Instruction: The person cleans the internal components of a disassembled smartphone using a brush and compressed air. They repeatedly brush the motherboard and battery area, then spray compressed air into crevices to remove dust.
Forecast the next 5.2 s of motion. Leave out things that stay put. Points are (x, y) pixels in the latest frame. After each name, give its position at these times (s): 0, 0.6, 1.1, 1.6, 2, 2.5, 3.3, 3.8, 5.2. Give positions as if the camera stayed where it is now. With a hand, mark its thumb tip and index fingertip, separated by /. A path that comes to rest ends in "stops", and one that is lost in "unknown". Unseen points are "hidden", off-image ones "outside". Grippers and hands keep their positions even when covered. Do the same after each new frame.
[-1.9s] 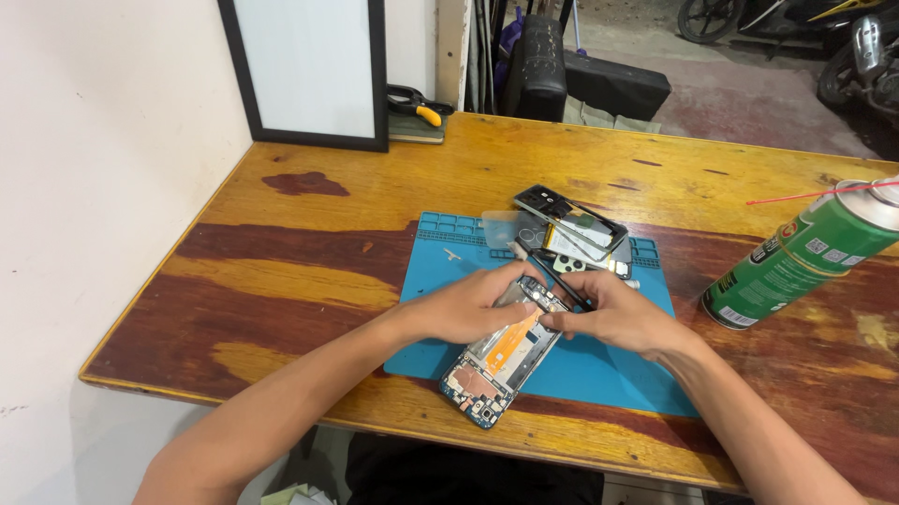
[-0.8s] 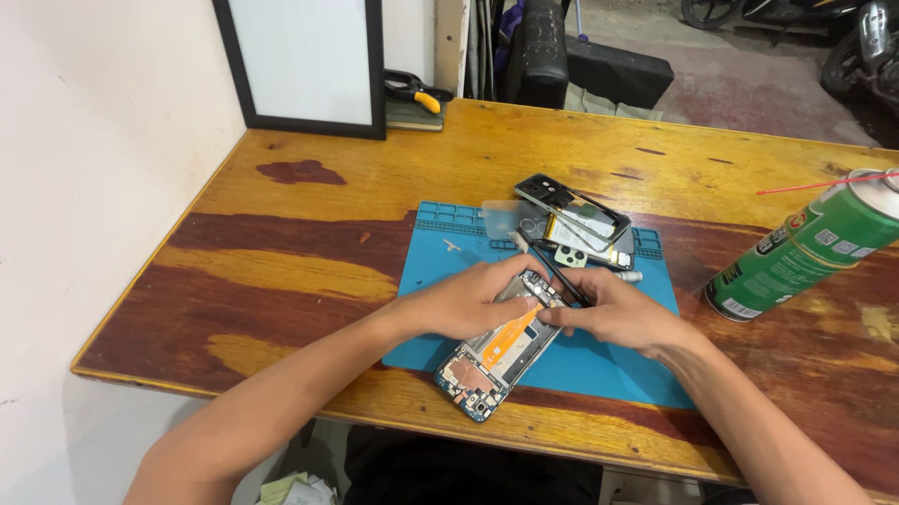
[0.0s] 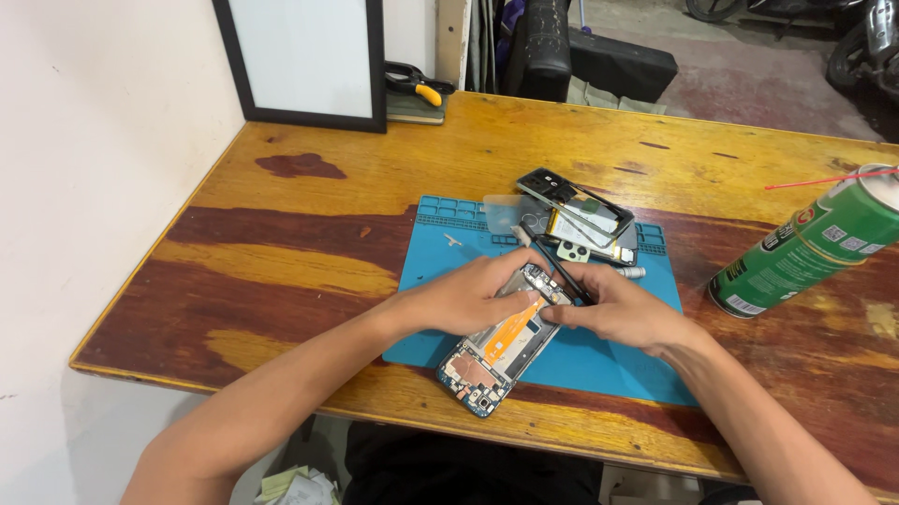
left hand: (538, 297)/(548, 279) (535, 297)/(547, 279) (539, 295)/(551, 273) (538, 291)/(549, 270) (538, 293)/(549, 268) (538, 307)/(549, 269) (531, 334)/(547, 299) (526, 337)/(538, 304) (524, 337)/(540, 303)
right hand: (544, 315)/(529, 294) (541, 316)/(526, 298) (552, 308)/(546, 306) (543, 299)/(540, 295) (551, 303)/(553, 300) (551, 297)/(558, 306) (546, 321)/(549, 327) stops

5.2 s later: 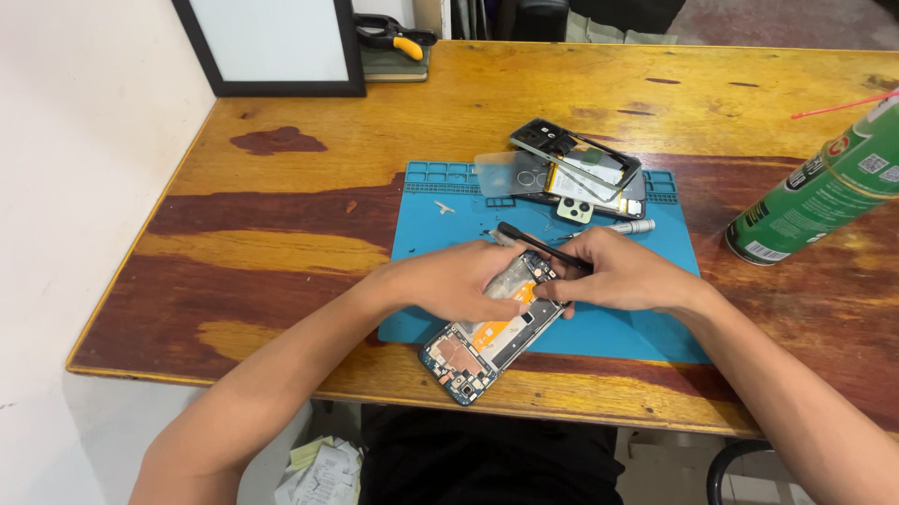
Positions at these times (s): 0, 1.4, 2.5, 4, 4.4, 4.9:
right hand: (540, 295)/(548, 301) (536, 299)/(545, 303) (539, 308)/(552, 308) (528, 312)/(557, 309) (529, 311)/(558, 309) (533, 301)/(556, 306)

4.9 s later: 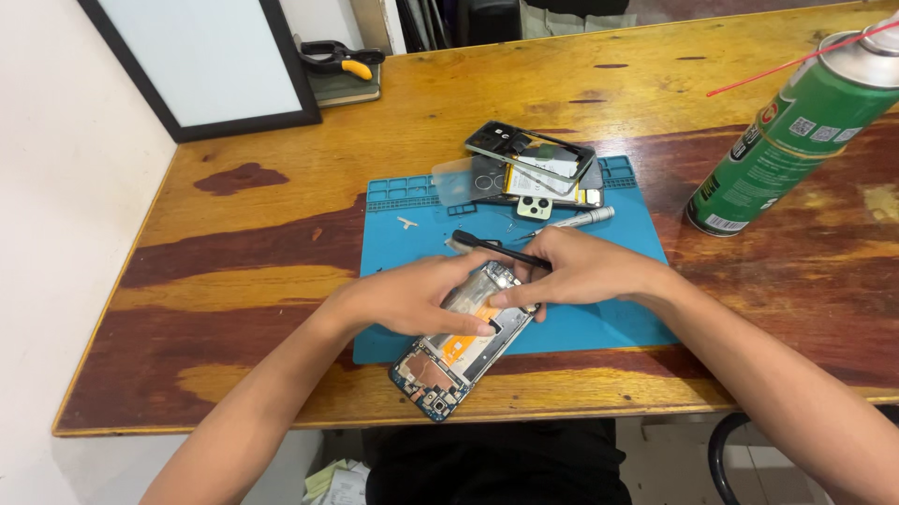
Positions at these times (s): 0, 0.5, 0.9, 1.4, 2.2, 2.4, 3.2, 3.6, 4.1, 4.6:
opened smartphone with orange ribbon cable: (465, 342) (454, 333) (450, 327) (448, 323) (453, 326) stops
black cleaning brush: (506, 252) (519, 277) (478, 324) (457, 336) (473, 309) (471, 320) (453, 336) (525, 241) (537, 204) (536, 193)
left hand: (490, 333)/(510, 269) (479, 322)/(510, 259) (471, 294)/(503, 251) (462, 286)/(494, 248) (466, 295)/(495, 253) stops
right hand: (497, 307)/(524, 309) (501, 304)/(490, 289) (504, 325)/(478, 303) (486, 334)/(467, 298) (499, 313)/(493, 293) (499, 321)/(477, 300) (489, 331)/(475, 298) (529, 250)/(523, 237) (543, 239)/(528, 244) (557, 218)/(549, 239)

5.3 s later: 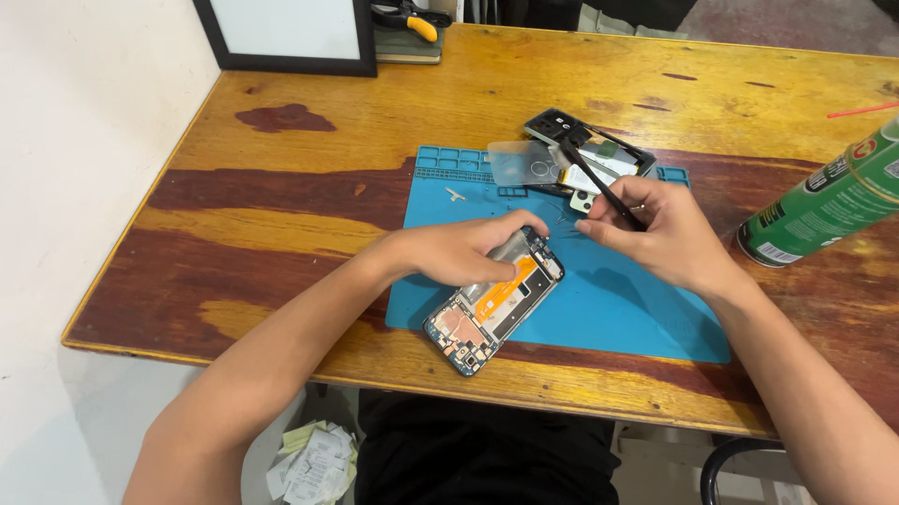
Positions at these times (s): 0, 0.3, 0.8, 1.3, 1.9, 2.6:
black cleaning brush: (604, 189) (589, 204) (577, 254) (589, 263) (576, 268) (573, 275)
left hand: (516, 275)/(545, 236) (527, 273)/(550, 221) (512, 263)/(528, 221) stops
right hand: (585, 229)/(590, 219) (584, 217)/(588, 215) (580, 258)/(607, 264) (582, 274)/(617, 280) (567, 283)/(597, 270) (560, 291)/(604, 282)

